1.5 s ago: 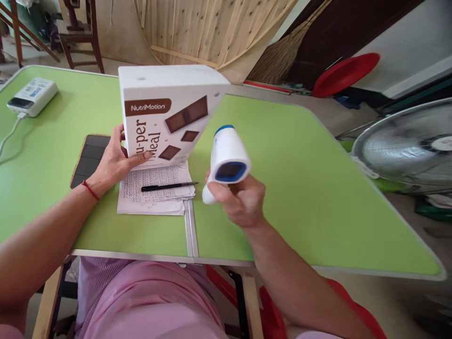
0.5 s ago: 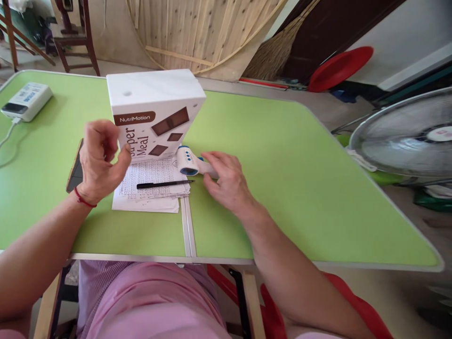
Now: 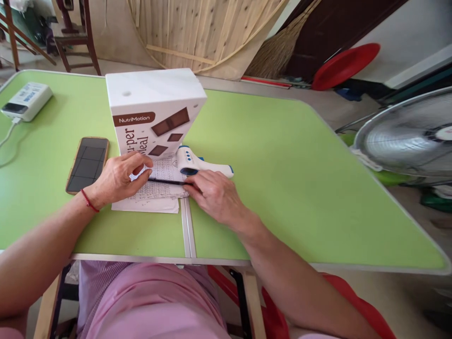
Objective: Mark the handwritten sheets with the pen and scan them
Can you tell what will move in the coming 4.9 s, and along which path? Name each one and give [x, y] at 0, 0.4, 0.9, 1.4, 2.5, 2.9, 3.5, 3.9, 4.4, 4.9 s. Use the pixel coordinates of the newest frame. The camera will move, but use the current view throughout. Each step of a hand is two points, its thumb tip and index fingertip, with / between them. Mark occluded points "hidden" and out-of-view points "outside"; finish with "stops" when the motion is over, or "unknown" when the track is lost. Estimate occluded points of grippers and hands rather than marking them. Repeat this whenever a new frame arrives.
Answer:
black pen: [168, 182] [245, 190] [215, 190] stops
left hand: [146, 169]/[148, 171] [157, 191]/[165, 187] [160, 193]/[168, 191] stops
right hand: [184, 182]/[184, 185] [193, 181]/[196, 181] [179, 188]/[179, 191] [177, 188]/[177, 192] [179, 188]/[179, 192] stops

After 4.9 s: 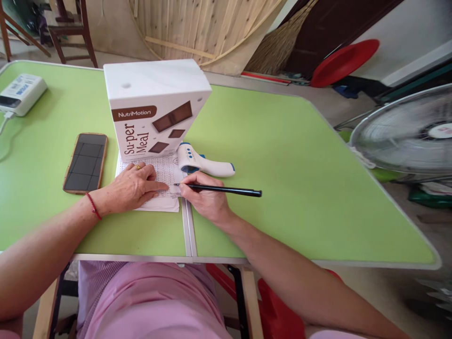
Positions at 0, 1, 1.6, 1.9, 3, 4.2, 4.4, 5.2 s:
white NutriMotion box: [155, 108] [155, 107] [153, 105] [159, 114] [170, 121] [170, 121] [169, 121] [167, 115]
white and blue handheld scanner thermometer: [201, 163] [201, 163] [201, 163] [197, 167] [183, 184] [181, 184] [181, 184] [193, 172]
black pen: [218, 189] [173, 170] [162, 187] [160, 178] stops
left hand: [158, 191]/[167, 188] [146, 154]/[129, 115] [136, 145]/[110, 112] [137, 146]/[119, 116] [147, 147]/[138, 131] [153, 154]/[144, 137] [154, 153]/[145, 143] [149, 153]/[139, 135]
right hand: [180, 184]/[182, 189] [187, 179]/[181, 175] [179, 188]/[172, 183] [198, 174]/[194, 160] [176, 200]/[178, 196] [176, 198]/[175, 197] [177, 199]/[175, 197] [189, 190]/[182, 176]

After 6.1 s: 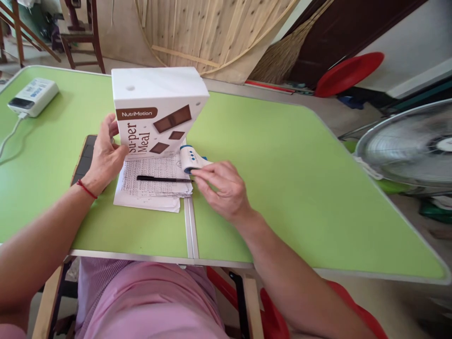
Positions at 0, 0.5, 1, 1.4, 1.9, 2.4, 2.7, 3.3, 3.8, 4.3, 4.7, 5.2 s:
black pen: [164, 179] [171, 174] [236, 194] [220, 193] stops
left hand: [133, 143]/[128, 121] [160, 182]/[155, 187] [159, 202]/[170, 194] stops
right hand: [195, 176]/[185, 172] [185, 182]/[185, 185] [189, 189]/[191, 189] [182, 190]/[184, 194] stops

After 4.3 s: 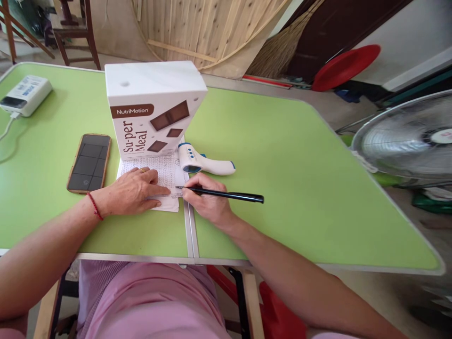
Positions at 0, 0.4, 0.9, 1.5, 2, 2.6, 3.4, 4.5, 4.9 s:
white NutriMotion box: [154, 107] [154, 107] [154, 107] [154, 107] [154, 107] [151, 108] [164, 120] [175, 126] [174, 127]
white and blue handheld scanner thermometer: [201, 162] [201, 162] [201, 162] [201, 162] [201, 162] [201, 162] [208, 182] [188, 185] [187, 185]
black pen: [221, 193] [222, 192] [220, 192] [248, 168] [190, 157] [163, 187] [157, 185] stops
left hand: [157, 201]/[167, 193] [157, 201]/[168, 193] [158, 201]/[167, 193] [158, 193]/[168, 193] [158, 185]/[152, 191] [140, 145]/[122, 115] [149, 145]/[139, 133] [159, 162]/[147, 144] [160, 163]/[147, 145]
right hand: [184, 189]/[187, 194] [186, 187]/[187, 192] [183, 189]/[186, 193] [198, 178]/[194, 179] [197, 179]/[189, 172] [179, 191]/[175, 185] [193, 202]/[190, 193] [175, 202]/[180, 201] [176, 200]/[180, 201]

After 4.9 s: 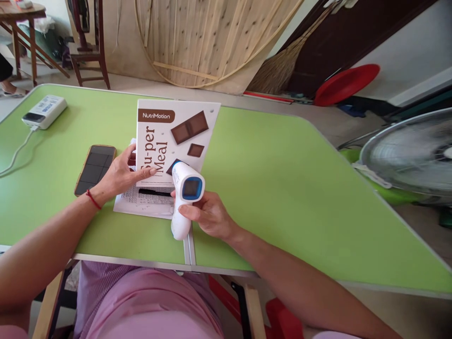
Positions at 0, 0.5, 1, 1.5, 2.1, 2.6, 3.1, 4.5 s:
white NutriMotion box: [174, 140] [174, 140] [176, 140] [156, 124] [153, 121] stops
white and blue handheld scanner thermometer: [185, 193] [185, 193] [186, 192] [194, 164] [192, 167] [197, 168] stops
black pen: [157, 192] [157, 192] [157, 192] [157, 192] [157, 192] [191, 159] [217, 193] [213, 194]
left hand: [160, 172]/[150, 155] [159, 173]/[150, 155] [157, 165]/[148, 154] [140, 155]/[130, 135] [135, 152]/[124, 139] [155, 201]/[159, 193] [155, 204]/[164, 197] [155, 205]/[165, 198]
right hand: [174, 206]/[179, 208] [173, 207]/[178, 206] [175, 207]/[179, 202] [193, 178]/[197, 160] [193, 174]/[190, 166] [196, 177]/[197, 179] [184, 194]/[188, 196] [182, 194]/[187, 200]

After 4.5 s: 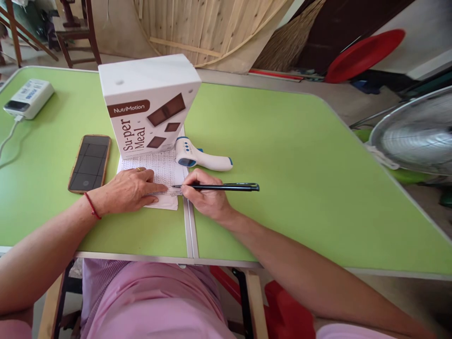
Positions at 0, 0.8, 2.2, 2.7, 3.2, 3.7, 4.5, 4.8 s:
black pen: [217, 186] [218, 188] [222, 186] [221, 186] [219, 186] [232, 183] [180, 166] [166, 183]
left hand: [154, 198]/[164, 189] [154, 198]/[164, 189] [155, 198]/[164, 189] [154, 199]/[163, 190] [155, 198]/[165, 190] [155, 198]/[164, 190] [130, 136]/[105, 115] [139, 145]/[121, 116]
right hand: [182, 186]/[188, 191] [183, 186]/[189, 192] [187, 186]/[193, 192] [187, 185]/[191, 191] [186, 185]/[191, 191] [191, 179]/[195, 181] [196, 172]/[189, 169] [182, 180]/[177, 181]

